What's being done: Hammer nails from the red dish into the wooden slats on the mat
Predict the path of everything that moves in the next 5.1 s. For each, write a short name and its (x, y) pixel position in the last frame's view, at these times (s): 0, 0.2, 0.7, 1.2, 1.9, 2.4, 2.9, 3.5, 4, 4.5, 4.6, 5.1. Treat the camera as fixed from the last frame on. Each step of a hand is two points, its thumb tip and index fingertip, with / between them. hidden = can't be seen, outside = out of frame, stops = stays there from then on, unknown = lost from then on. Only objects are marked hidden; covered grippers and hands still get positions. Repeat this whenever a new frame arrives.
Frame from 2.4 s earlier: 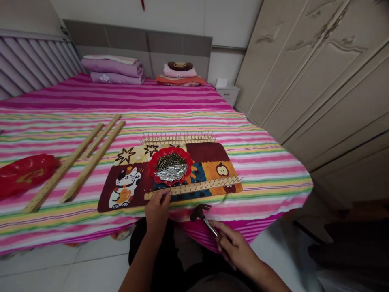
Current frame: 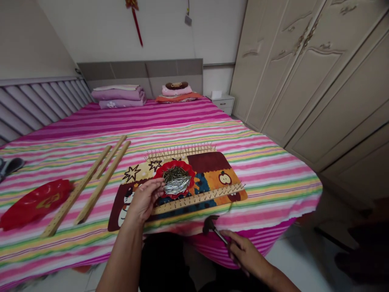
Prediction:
claw hammer: (219, 235) (220, 236) (220, 236) (221, 237) (219, 238) (183, 212) (214, 238) (220, 238) stops
metal nail: (164, 182) (164, 194) (169, 213) (168, 208) (170, 207) (170, 206) (167, 207) hidden hidden hidden hidden hidden
metal nail: hidden hidden hidden hidden hidden hidden hidden hidden (168, 182) (160, 186) (160, 194) (161, 208)
left hand: (162, 183)/(162, 180) (164, 197)/(162, 192) (168, 216)/(164, 208) (168, 208)/(163, 208) (169, 208)/(170, 208) (170, 210)/(173, 209) (167, 211)/(168, 207) (169, 190)/(170, 192) (166, 184)/(166, 186) (161, 190)/(160, 184) (159, 196)/(158, 191) (161, 206)/(159, 207)
right hand: (228, 242)/(218, 231) (228, 242)/(219, 231) (228, 243)/(219, 231) (228, 243)/(219, 231) (226, 247)/(217, 234) (191, 223)/(177, 204) (225, 248)/(209, 233) (228, 246)/(218, 234) stops

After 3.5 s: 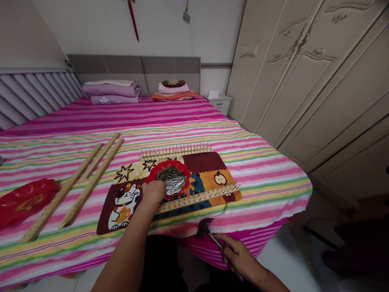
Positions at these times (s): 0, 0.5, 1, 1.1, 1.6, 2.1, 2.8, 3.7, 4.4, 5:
claw hammer: (214, 239) (214, 240) (214, 241) (214, 241) (215, 240) (214, 243) (170, 222) (214, 237) stops
metal nail: hidden (162, 183) (153, 188) (153, 196) (154, 210) (157, 209) (156, 210) hidden hidden hidden
metal nail: hidden hidden hidden hidden hidden hidden hidden hidden (154, 189) (148, 211)
left hand: (163, 191)/(165, 193) (160, 184)/(160, 187) (155, 192)/(154, 185) (153, 198)/(152, 192) (155, 208)/(152, 209) (155, 210)/(155, 210) (156, 214)/(159, 212) (163, 190)/(165, 192) (151, 190)/(152, 187) (147, 211)/(146, 210)
right hand: (222, 247)/(212, 235) (220, 247)/(212, 234) (221, 248)/(212, 234) (221, 248)/(212, 234) (221, 248)/(212, 234) (220, 253)/(211, 240) (178, 232)/(162, 216) (222, 244)/(213, 232) stops

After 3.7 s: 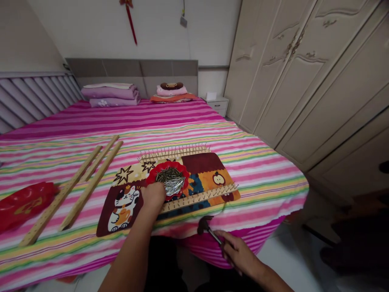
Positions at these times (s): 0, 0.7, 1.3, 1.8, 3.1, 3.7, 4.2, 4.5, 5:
claw hammer: (214, 236) (214, 236) (214, 238) (214, 237) (202, 241) (211, 238) stops
metal nail: hidden (153, 189) (148, 212) (152, 211) (151, 210) hidden hidden hidden hidden
metal nail: hidden hidden hidden hidden hidden hidden (155, 184) (141, 204) (144, 214)
left hand: (162, 191)/(165, 192) (150, 191)/(152, 187) (147, 211)/(146, 210) (151, 211)/(150, 210) (151, 215)/(151, 212) (163, 191)/(166, 193) (157, 186)/(156, 182) (141, 209)/(138, 201) (143, 212)/(140, 212)
right hand: (222, 243)/(212, 232) (222, 243)/(213, 231) (222, 244)/(214, 231) (222, 244)/(213, 232) (212, 249)/(196, 236) (219, 245)/(209, 234) stops

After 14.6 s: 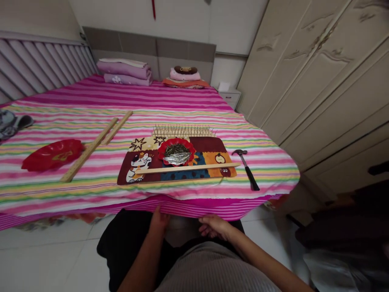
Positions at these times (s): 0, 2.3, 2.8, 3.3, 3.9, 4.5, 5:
claw hammer: (246, 166) (246, 166) (248, 168) (240, 168) (239, 169) stops
long wooden slat with holes: (187, 168) (172, 177) (167, 177) (168, 175) (169, 172) (175, 171) (168, 175)
right hand: (198, 218)/(196, 220) (224, 172)/(221, 166) (245, 170)/(247, 166) (244, 169)/(246, 167) (245, 170)/(245, 168) (240, 166)/(239, 166) (242, 166)/(241, 166)

